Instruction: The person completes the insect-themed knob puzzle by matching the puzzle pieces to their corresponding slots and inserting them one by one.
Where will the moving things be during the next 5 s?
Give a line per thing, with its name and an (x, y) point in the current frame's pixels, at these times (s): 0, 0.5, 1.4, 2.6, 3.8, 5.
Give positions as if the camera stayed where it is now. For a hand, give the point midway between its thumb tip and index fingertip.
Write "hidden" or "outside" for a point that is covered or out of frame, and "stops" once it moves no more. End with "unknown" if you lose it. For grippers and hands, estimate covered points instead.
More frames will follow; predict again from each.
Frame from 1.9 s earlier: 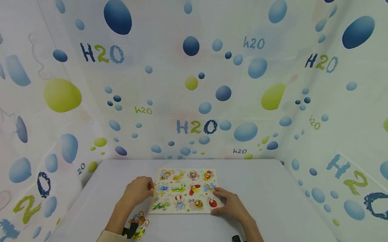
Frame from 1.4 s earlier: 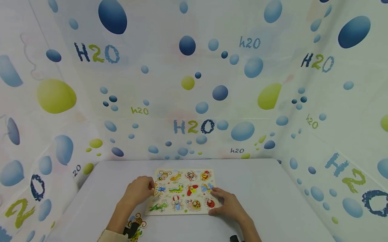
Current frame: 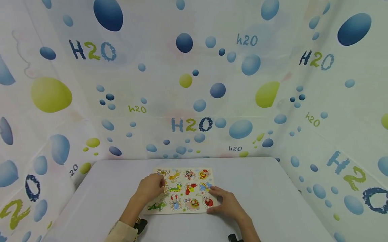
orange ant puzzle piece: (166, 184) (168, 182) (172, 179) (175, 177) (178, 175) (178, 175)
left hand: (159, 187) (161, 186) (164, 184) (167, 180) (169, 177) (169, 177)

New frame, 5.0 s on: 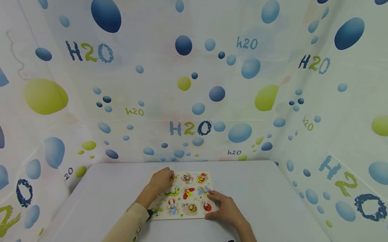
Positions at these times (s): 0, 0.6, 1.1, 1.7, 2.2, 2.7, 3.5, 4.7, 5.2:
left hand: (167, 180) (164, 181) (157, 183) (144, 186) (138, 189) (134, 199) (131, 212) (126, 228) (125, 227)

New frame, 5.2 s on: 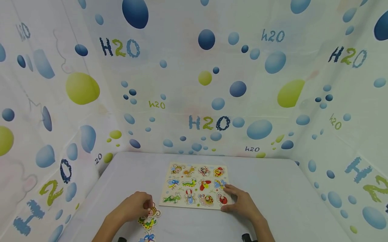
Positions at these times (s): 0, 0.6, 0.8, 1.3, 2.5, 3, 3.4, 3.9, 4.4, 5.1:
striped bee puzzle piece: (152, 210) (155, 204) (157, 201) (159, 197) (164, 192) (165, 189) (167, 187) (169, 184) (172, 182) (173, 180)
left hand: (147, 211) (149, 205) (150, 203) (152, 199) (156, 193) (158, 190) (160, 187) (162, 185) (163, 183) (165, 180)

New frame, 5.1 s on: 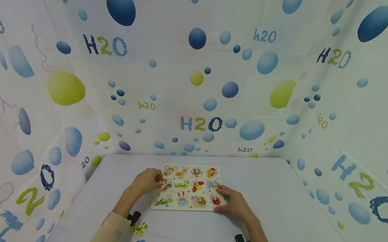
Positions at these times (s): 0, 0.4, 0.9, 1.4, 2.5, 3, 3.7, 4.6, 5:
striped bee puzzle piece: (165, 183) (165, 179) (166, 177) (166, 174) (169, 171) stops
left hand: (157, 183) (157, 180) (158, 178) (158, 176) (162, 173) (163, 172) (164, 171) (161, 172) (156, 179)

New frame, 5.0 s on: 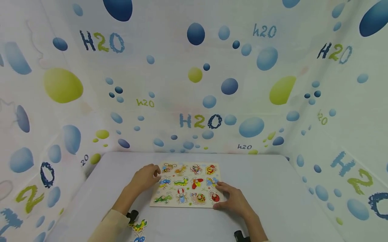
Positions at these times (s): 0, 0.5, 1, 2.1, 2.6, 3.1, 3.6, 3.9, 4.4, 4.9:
green caterpillar puzzle piece: (139, 227) (139, 227) (139, 227) (141, 224) (140, 225) (141, 225) (141, 221) (145, 214) (151, 207) (154, 204)
left hand: (155, 176) (151, 185) (149, 199) (136, 225) (132, 224) (132, 224) (132, 222) (135, 216) (141, 210) (144, 206)

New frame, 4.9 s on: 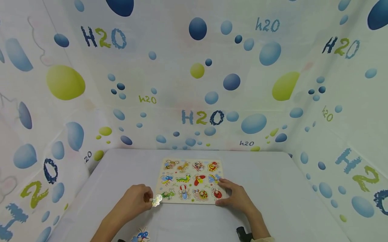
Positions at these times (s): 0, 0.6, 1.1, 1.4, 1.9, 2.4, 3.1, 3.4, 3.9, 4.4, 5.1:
green caterpillar puzzle piece: (156, 200) (164, 194) (168, 191) (169, 190) (171, 187) (174, 184) (181, 181) (184, 179) stops
left hand: (147, 202) (154, 195) (158, 192) (160, 190) (163, 189) (166, 186) (173, 183) (174, 182) (177, 181) (178, 180) (179, 178)

